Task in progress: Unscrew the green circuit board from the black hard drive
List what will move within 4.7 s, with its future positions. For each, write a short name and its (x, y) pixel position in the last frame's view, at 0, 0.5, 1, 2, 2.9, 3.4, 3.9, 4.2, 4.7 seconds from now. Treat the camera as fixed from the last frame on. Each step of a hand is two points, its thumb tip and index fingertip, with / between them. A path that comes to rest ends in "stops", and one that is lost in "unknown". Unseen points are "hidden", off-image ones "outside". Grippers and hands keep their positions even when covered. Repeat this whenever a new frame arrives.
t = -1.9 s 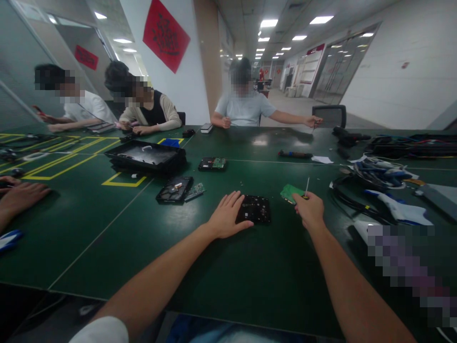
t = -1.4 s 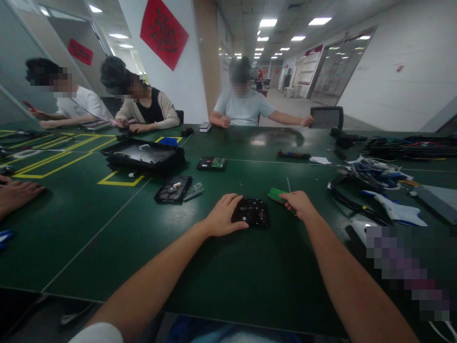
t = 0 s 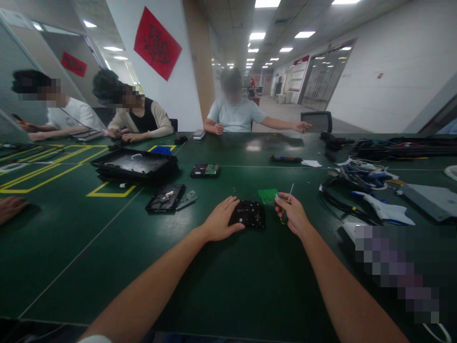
green circuit board: (268, 196) (255, 215) stops
yellow and black screwdriver: (288, 203) (274, 205) (271, 206) (254, 184) (250, 182) (238, 179) (249, 181) (257, 178) (247, 181)
left hand: (243, 226)/(241, 200) (246, 233)/(247, 207) (248, 234)/(252, 218) (249, 231)/(257, 220) stops
right hand: (274, 198)/(278, 194) (259, 208)/(259, 200) (258, 213)/(260, 205) (249, 192)/(250, 192) (247, 186)/(249, 187) (232, 182)/(238, 182) (248, 183)/(251, 183) (251, 180)/(254, 179) (245, 185)/(247, 186)

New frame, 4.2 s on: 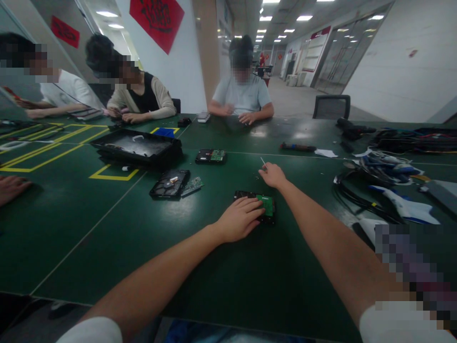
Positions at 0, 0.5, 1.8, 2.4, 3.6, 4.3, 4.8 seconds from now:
green circuit board: (266, 205) (265, 205) (265, 205) (266, 198) (268, 200) (265, 198) (248, 205)
black hard drive: (256, 207) (256, 207) (256, 207) (256, 207) (261, 203) (258, 193) (252, 198)
yellow and black screwdriver: (266, 167) (255, 170) (258, 170) (285, 177) (293, 187) stops
left hand: (258, 222)/(267, 211) (258, 222)/(267, 211) (258, 223)/(266, 211) (261, 214)/(268, 203) (259, 216)/(265, 195) (269, 209)/(267, 193) (239, 209)/(252, 203)
right hand: (260, 169)/(263, 168) (253, 173)/(255, 175) (254, 174)/(257, 175) (281, 182)/(283, 184) (291, 187)/(290, 187) (296, 188)/(292, 186) (295, 189)/(291, 186)

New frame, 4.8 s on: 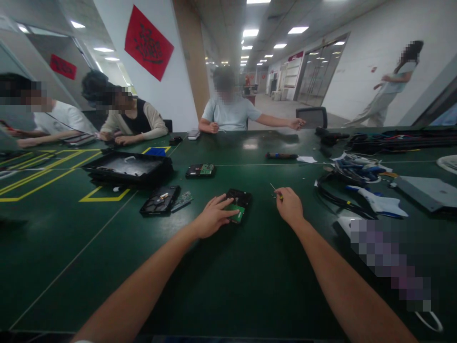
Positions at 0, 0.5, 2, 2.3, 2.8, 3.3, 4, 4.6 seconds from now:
green circuit board: (235, 213) (236, 213) (239, 213) (244, 212) stops
black hard drive: (236, 206) (236, 206) (249, 214) (252, 214) stops
yellow and black screwdriver: (278, 194) (279, 193) (279, 193) (266, 197) (256, 200) (255, 199) (253, 202) (259, 200)
left hand: (227, 219)/(239, 211) (242, 219)/(233, 200) (244, 228)/(239, 203) (247, 228)/(244, 204) (244, 224)/(245, 212) stops
right hand: (278, 195)/(275, 192) (279, 194)/(276, 192) (275, 192)/(273, 192) (262, 198)/(260, 197) (254, 201)/(252, 202) (252, 201)/(253, 205) (254, 203)/(252, 205) (259, 202)/(257, 199)

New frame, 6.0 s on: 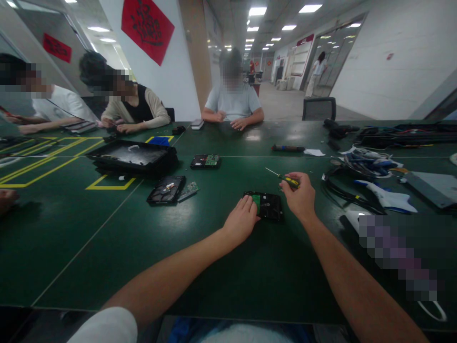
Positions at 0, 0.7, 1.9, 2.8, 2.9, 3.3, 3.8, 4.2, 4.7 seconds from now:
yellow and black screwdriver: (286, 178) (272, 167) (269, 172) (268, 175) (268, 175) (264, 174) stops
right hand: (283, 180)/(289, 173) (269, 169)/(269, 161) (266, 171)/(265, 167) (270, 176)/(265, 167) (268, 174)/(265, 168) (264, 165)/(260, 165) (264, 167)/(263, 162) stops

